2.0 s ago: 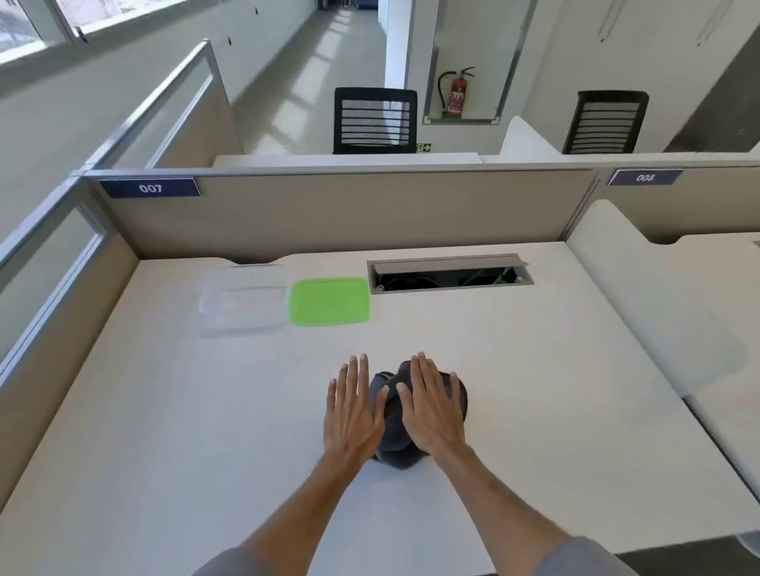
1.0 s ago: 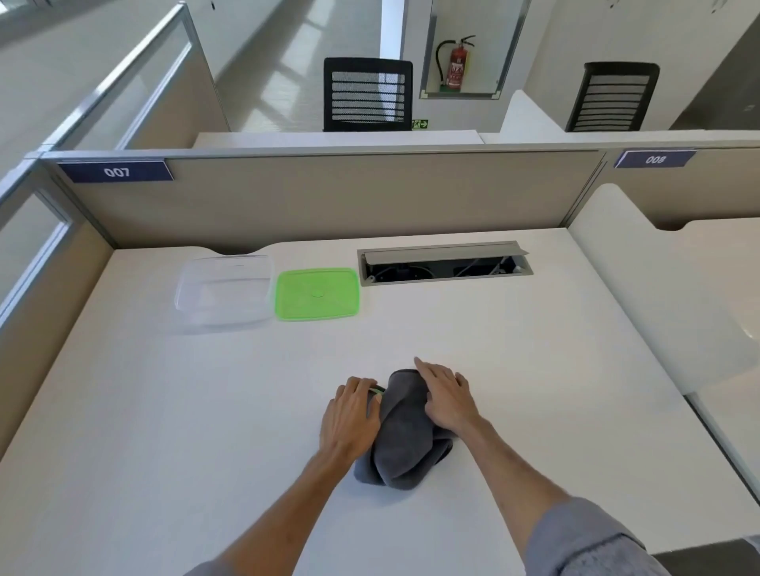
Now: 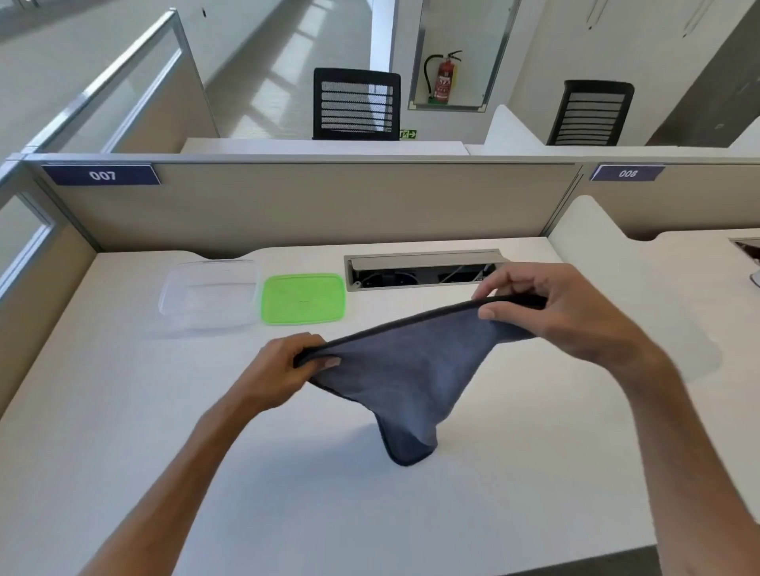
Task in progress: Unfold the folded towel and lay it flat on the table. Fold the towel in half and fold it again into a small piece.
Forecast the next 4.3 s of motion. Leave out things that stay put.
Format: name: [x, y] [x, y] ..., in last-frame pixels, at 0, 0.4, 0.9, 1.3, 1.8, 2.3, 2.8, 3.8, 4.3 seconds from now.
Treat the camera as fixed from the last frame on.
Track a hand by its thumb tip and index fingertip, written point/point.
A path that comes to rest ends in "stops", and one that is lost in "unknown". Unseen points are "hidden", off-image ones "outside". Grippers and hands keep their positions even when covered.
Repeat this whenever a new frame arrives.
gray and green towel: [413, 366] [454, 390] [406, 411] [409, 300] [393, 397] [395, 433] [399, 420] [392, 385] [389, 376]
left hand: [336, 356]/[316, 363] [298, 353]/[291, 339] [301, 326]/[284, 317] [284, 257]/[276, 243] [306, 479]/[304, 466] [308, 539]/[315, 528] [324, 476]/[323, 466] [308, 366]/[309, 377] [309, 350]/[307, 358]
right hand: [482, 313]/[480, 304] [569, 337]/[562, 325] [534, 337]/[532, 337] [535, 260]/[529, 253] [509, 442]/[504, 436] [497, 512]/[488, 511] [493, 480]/[483, 475] [459, 350]/[453, 346] [453, 339]/[446, 336]

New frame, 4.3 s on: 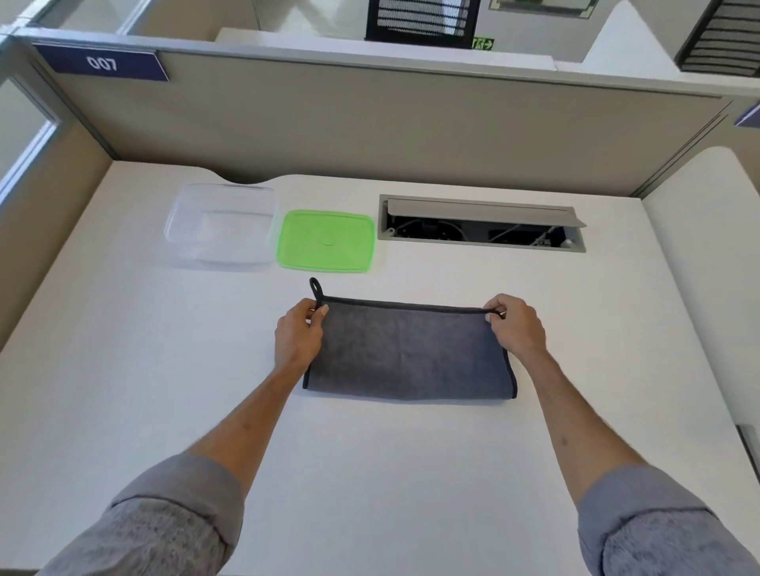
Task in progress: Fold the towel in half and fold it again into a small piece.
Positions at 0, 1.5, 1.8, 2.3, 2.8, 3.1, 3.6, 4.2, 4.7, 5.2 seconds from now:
gray and green towel: [410, 350] [409, 352] [409, 353] [411, 355] [380, 348] [369, 345] [362, 350] [368, 349] [370, 348] [370, 340]
left hand: [323, 306]/[321, 313] [357, 361]/[344, 327] [377, 373]/[372, 337] [404, 394]/[413, 360] [371, 305]/[393, 311] [341, 328]/[341, 323] [320, 337]/[319, 318] [364, 334]/[365, 300] [358, 350]/[352, 312] [381, 394]/[353, 347]
right hand: [494, 316]/[486, 312] [505, 378]/[517, 366] [501, 390]/[507, 408] [493, 383]/[517, 383] [399, 345]/[399, 335] [340, 380]/[336, 353] [334, 401]/[341, 365] [393, 380]/[416, 353] [417, 361]/[424, 362] [419, 304]/[417, 300]

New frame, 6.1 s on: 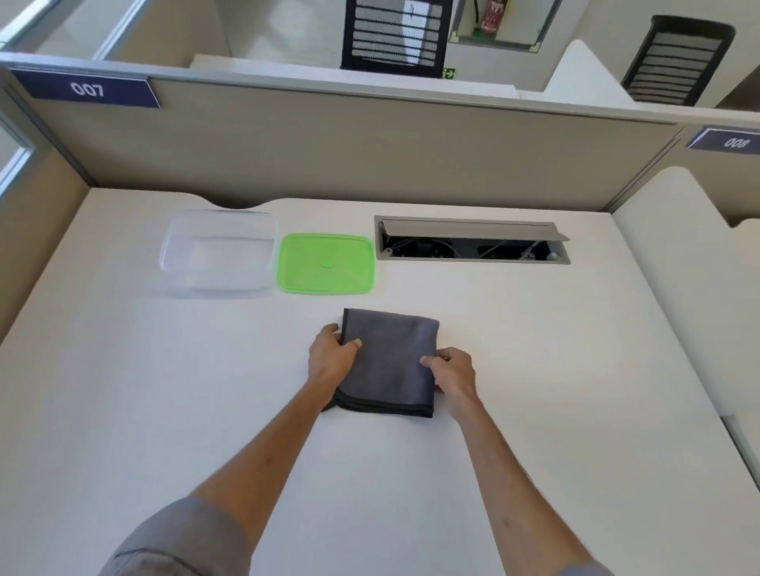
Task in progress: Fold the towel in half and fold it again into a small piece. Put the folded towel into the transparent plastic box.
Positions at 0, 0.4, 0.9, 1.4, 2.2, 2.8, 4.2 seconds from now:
gray and green towel: [387, 362] [384, 355] [277, 276] [226, 216] [233, 243] [229, 240] [212, 246]
left hand: [357, 342]/[337, 325] [345, 341]/[340, 329] [217, 259]/[217, 247] [169, 198]/[171, 189] [179, 236]/[170, 230] [192, 208]/[193, 181] [238, 259]/[250, 233]
right hand: [426, 362]/[431, 367] [422, 342]/[426, 349] [317, 265]/[326, 263] [259, 210]/[266, 209] [262, 239]/[275, 232] [247, 212]/[242, 186] [305, 305]/[305, 290]

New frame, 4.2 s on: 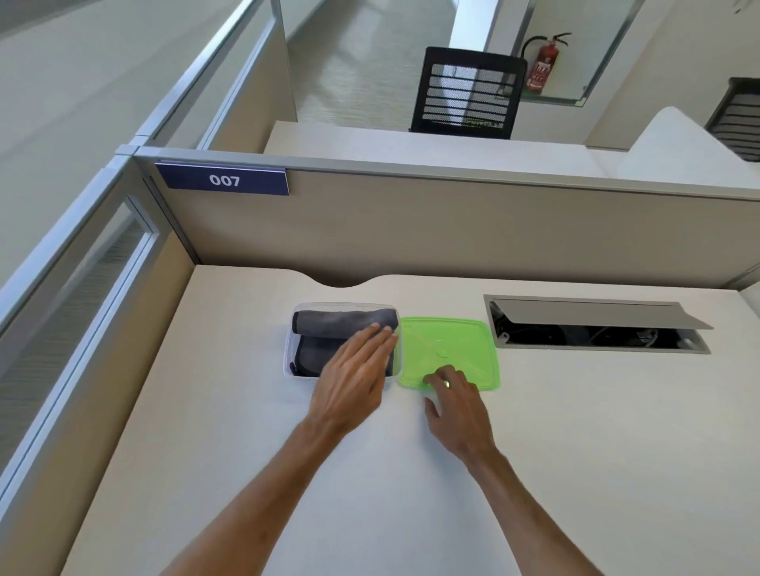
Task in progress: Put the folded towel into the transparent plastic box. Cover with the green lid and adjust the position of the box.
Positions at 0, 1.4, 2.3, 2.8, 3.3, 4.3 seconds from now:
green plastic lid: [448, 353] [394, 364] [348, 342] stops
left hand: [375, 360]/[388, 332] [347, 341]/[353, 326] [301, 312]/[295, 307] [302, 306]/[294, 303] [294, 303]/[295, 310] [299, 312]/[301, 316]
right hand: [433, 407]/[431, 388] [462, 346]/[461, 329] [400, 327]/[404, 322] [402, 324]/[398, 315] [397, 306]/[403, 319] [395, 309]/[400, 320]

